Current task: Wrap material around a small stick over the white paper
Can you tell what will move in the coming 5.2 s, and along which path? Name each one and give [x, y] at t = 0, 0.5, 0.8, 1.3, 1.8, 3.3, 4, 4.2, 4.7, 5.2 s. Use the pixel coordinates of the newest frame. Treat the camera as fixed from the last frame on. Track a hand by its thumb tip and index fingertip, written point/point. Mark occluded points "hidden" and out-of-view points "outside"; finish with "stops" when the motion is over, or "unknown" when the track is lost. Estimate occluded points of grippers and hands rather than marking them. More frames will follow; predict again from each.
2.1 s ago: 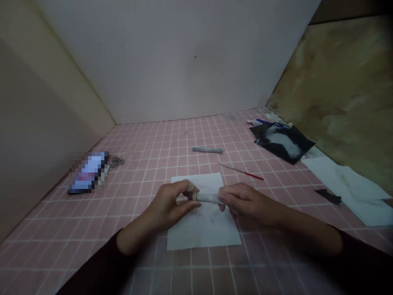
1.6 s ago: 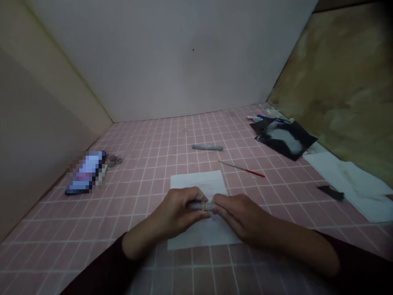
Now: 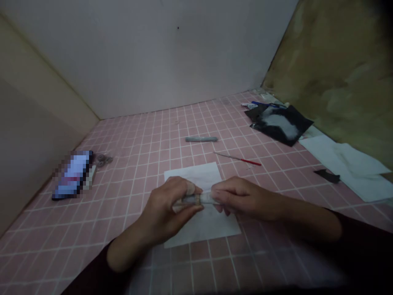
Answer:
gray wrapped stick: [206, 199] [209, 198] [206, 203] [211, 190] [211, 190] [208, 194] stops
small tan ring: [198, 199] [195, 197] [201, 203] [190, 188] [189, 189] [185, 191] [190, 193] [189, 193] stops
left hand: [198, 205]/[196, 195] [199, 206]/[195, 196] [199, 209]/[197, 199] [187, 193]/[189, 187] [189, 195]/[193, 184] [195, 202]/[194, 195] [194, 200]/[192, 192] [192, 199]/[191, 190] [192, 199]/[191, 191] [191, 199]/[188, 188]
right hand: [212, 195]/[223, 213] [211, 195]/[223, 212] [211, 198]/[221, 214] [216, 189]/[224, 206] [215, 183]/[223, 202] [215, 201]/[221, 208] [216, 198]/[224, 210] [215, 190]/[226, 210] stops

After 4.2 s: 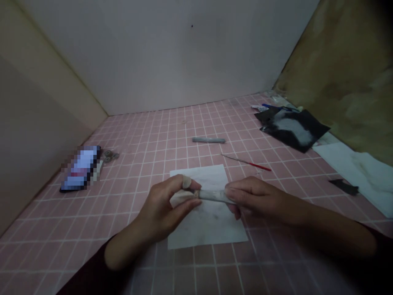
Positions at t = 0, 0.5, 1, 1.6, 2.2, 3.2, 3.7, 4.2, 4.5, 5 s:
gray wrapped stick: [219, 196] [221, 193] [220, 196] [212, 203] [212, 206] [210, 200] [215, 204] [215, 209] [211, 207] [211, 210]
small tan ring: [197, 194] [193, 191] [196, 193] [206, 202] [210, 205] [205, 199] [208, 203] [211, 208] [208, 206] [207, 209]
left hand: [199, 201]/[199, 192] [199, 201]/[199, 193] [199, 201]/[196, 189] [208, 208]/[206, 199] [211, 212]/[207, 203] [208, 206]/[204, 197] [207, 211]/[206, 200] [212, 217]/[211, 211] [214, 214]/[207, 207] [213, 215]/[207, 209]
right hand: [225, 193]/[235, 215] [225, 192]/[235, 213] [225, 191]/[236, 214] [219, 194]/[228, 216] [219, 207]/[227, 221] [220, 207]/[212, 203] [217, 200]/[219, 217] [216, 205]/[221, 222] [217, 212]/[225, 221] [216, 213]/[223, 221]

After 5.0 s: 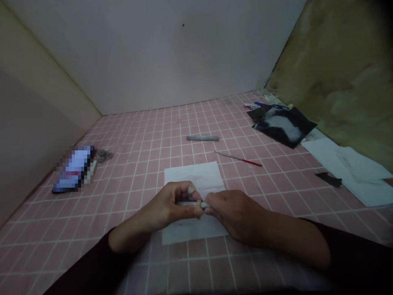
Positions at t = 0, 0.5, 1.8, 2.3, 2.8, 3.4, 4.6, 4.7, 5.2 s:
left hand: [205, 210]/[199, 204] [205, 209]/[199, 204] [206, 213]/[203, 200] [205, 217]/[203, 205] [207, 220]/[202, 206] [205, 218]/[202, 207] [206, 213]/[201, 208] [205, 213]/[201, 208] [201, 205]/[197, 198]

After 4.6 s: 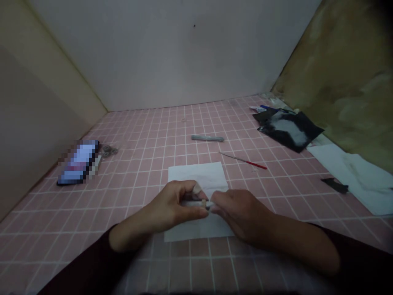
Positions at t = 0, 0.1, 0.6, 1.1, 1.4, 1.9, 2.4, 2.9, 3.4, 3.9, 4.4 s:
gray wrapped stick: [208, 206] [207, 204] [209, 196] [210, 202] [208, 203] [213, 195] [213, 205] [206, 203] [215, 198] [215, 204] [213, 200]
small tan ring: [204, 204] [204, 203] [203, 196] [206, 201] [204, 202] [192, 193] [208, 204] [202, 203] [192, 196] [211, 205] [201, 197]
left hand: [210, 212]/[206, 206] [210, 212]/[206, 207] [206, 203]/[202, 197] [206, 208]/[204, 201] [204, 207]/[201, 200] [200, 202]/[195, 198] [206, 210]/[205, 206] [204, 209]/[199, 202] [198, 204]/[194, 199] [210, 211]/[209, 207] [205, 202]/[202, 206]
right hand: [212, 205]/[220, 215] [213, 205]/[221, 216] [217, 199]/[225, 209] [215, 199]/[223, 213] [215, 201]/[221, 213] [218, 200]/[226, 209] [211, 192]/[219, 214] [213, 200]/[218, 212] [220, 201]/[229, 209] [210, 190]/[220, 213] [214, 200]/[223, 211]

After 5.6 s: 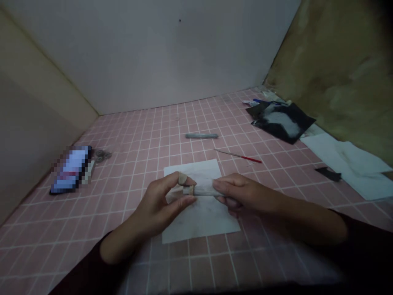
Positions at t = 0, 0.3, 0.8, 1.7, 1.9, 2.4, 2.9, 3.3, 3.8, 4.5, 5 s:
gray wrapped stick: [213, 191] [210, 194] [211, 203] [206, 189] [206, 195] [206, 195] [204, 204] [205, 199] [202, 201] [205, 199] [205, 206]
small tan ring: [191, 190] [195, 194] [206, 203] [193, 190] [199, 196] [197, 195] [200, 205] [201, 199] [198, 203] [201, 200] [200, 205]
left hand: [193, 197]/[192, 190] [196, 193]/[194, 199] [202, 207]/[206, 202] [195, 196]/[194, 191] [198, 201]/[196, 195] [197, 202]/[196, 195] [195, 199]/[194, 199] [204, 211]/[198, 197] [202, 214]/[199, 201] [201, 211]/[199, 198] [204, 214]/[200, 204]
right hand: [211, 183]/[223, 202] [212, 195]/[220, 203] [206, 188]/[218, 209] [210, 193]/[216, 202] [209, 192]/[216, 207] [208, 194]/[215, 208] [210, 205]/[218, 212] [207, 199]/[215, 215] [208, 206]/[215, 217] [206, 199]/[216, 215] [206, 203]/[218, 218]

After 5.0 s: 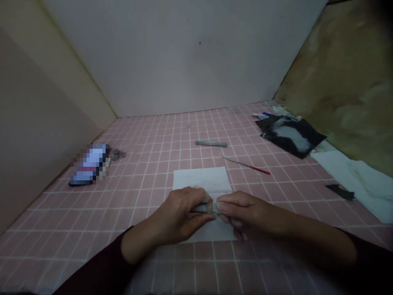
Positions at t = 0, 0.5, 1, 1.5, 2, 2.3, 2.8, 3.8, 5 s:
gray wrapped stick: [215, 209] [217, 201] [217, 210] [215, 208] [214, 204] [212, 207] [213, 212] [211, 208] [211, 200]
small tan ring: [209, 208] [207, 201] [211, 209] [209, 208] [206, 204] [205, 207] [208, 210] [207, 207] [207, 198]
left hand: [213, 217]/[210, 207] [207, 208]/[206, 197] [212, 217]/[210, 208] [212, 217]/[209, 207] [209, 213]/[207, 204] [207, 213]/[204, 209] [211, 217]/[207, 214] [211, 214]/[207, 210] [214, 205]/[206, 200]
right hand: [216, 206]/[227, 222] [222, 199]/[234, 216] [218, 206]/[230, 223] [219, 210]/[231, 223] [217, 202]/[229, 219] [217, 208]/[226, 221] [212, 209]/[224, 226] [217, 210]/[224, 220] [221, 205]/[219, 208]

